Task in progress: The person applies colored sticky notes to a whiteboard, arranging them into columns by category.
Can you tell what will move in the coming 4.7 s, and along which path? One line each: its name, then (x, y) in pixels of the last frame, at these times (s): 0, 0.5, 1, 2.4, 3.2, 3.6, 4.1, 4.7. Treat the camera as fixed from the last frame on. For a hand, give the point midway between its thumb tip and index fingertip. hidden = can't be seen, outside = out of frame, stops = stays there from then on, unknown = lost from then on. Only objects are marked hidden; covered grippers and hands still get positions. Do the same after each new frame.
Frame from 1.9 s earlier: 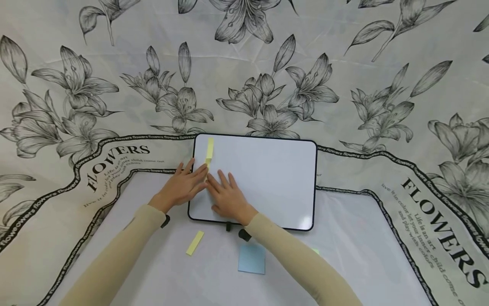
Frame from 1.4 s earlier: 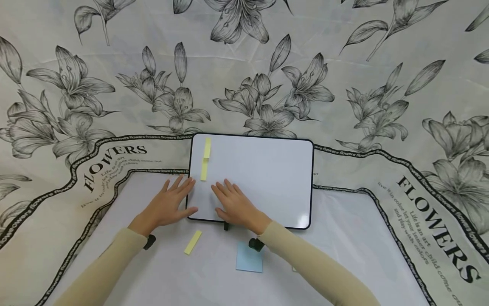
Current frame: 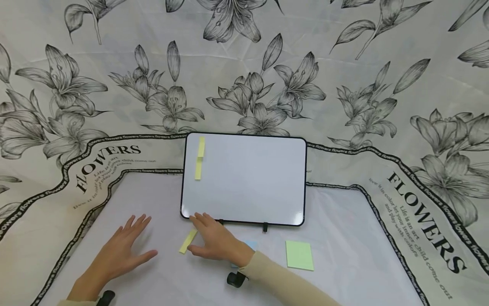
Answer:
narrow yellow sticky note: (187, 242) (187, 242) (187, 242) (186, 239) (186, 237) (190, 233) (194, 232) (194, 224)
left hand: (163, 234) (159, 239) (157, 239) (171, 246) (186, 250) (195, 247) (195, 256) (195, 255)
right hand: (198, 231) (186, 248) (189, 250) (192, 248) (197, 227) (202, 223) (202, 222) (205, 213)

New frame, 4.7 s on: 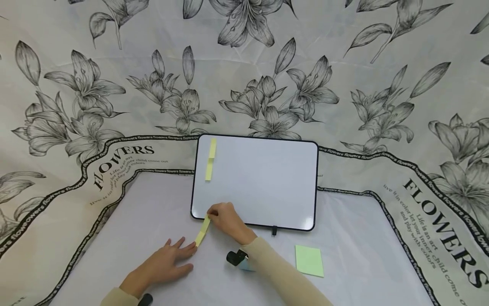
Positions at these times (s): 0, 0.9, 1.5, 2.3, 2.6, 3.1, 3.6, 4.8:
narrow yellow sticky note: (206, 224) (208, 182) (208, 181) (207, 190) (208, 190) (208, 191) (207, 190) hidden
left hand: (204, 256) (203, 255) (202, 254) (200, 256) (201, 256) (199, 227) (216, 198) (220, 193)
right hand: (215, 214) (216, 179) (215, 178) (212, 196) (213, 199) (216, 206) stops

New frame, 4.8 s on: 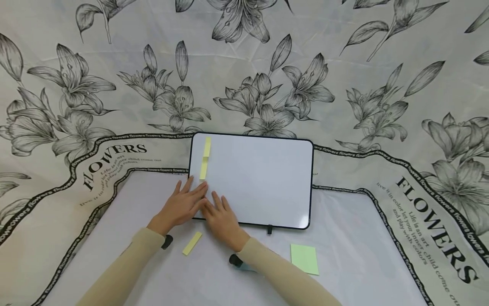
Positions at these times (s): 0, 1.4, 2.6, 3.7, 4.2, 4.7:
blue square sticky note: (246, 267) (246, 267) (246, 267) (246, 267) (247, 249) (248, 245)
left hand: (215, 192) (233, 240) (219, 249) (214, 251) (223, 257) (240, 270)
right hand: (212, 208) (263, 241) (259, 256) (253, 260) (256, 257) (262, 255)

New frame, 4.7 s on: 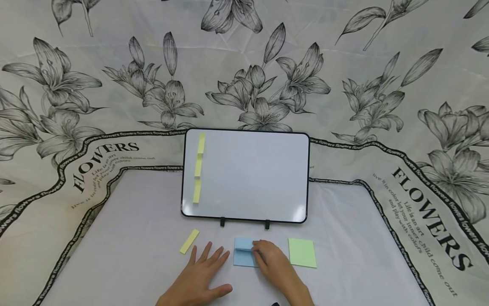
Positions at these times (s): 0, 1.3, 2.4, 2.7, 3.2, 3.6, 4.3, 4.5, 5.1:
blue square sticky note: (244, 246) (247, 239) (251, 172) (248, 158) (246, 139) (246, 133) (245, 134) (245, 134) (245, 141)
left hand: (238, 266) (255, 271) unknown
right hand: (260, 250) (261, 236) (266, 172) (264, 158) (261, 138) (261, 133) (260, 132) (259, 133) (259, 147)

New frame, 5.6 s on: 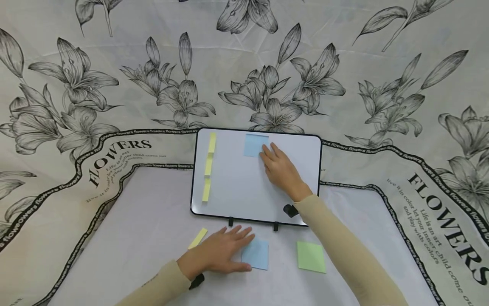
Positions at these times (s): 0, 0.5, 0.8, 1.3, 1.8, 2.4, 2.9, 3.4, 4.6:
left hand: (261, 248) (262, 176) (270, 159) (282, 151) (277, 148) (260, 144) (259, 154) (252, 187) (235, 250)
right hand: (270, 158) (266, 169) (264, 172) (265, 175) (263, 177) unknown

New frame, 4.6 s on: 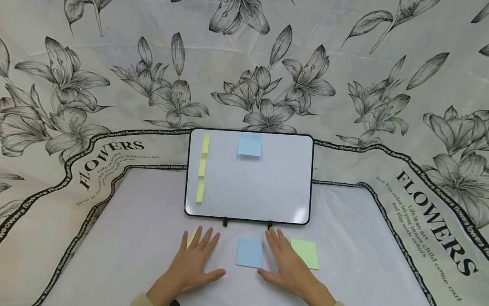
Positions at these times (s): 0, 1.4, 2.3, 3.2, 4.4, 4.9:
blue square sticky note: (249, 252) (249, 252) (249, 252) (249, 248) (250, 242) (250, 239)
left hand: (230, 249) (206, 251) (218, 253) (244, 272) (257, 273) (258, 275)
right hand: (270, 249) (258, 252) (257, 257) (263, 250) (264, 239) (264, 235)

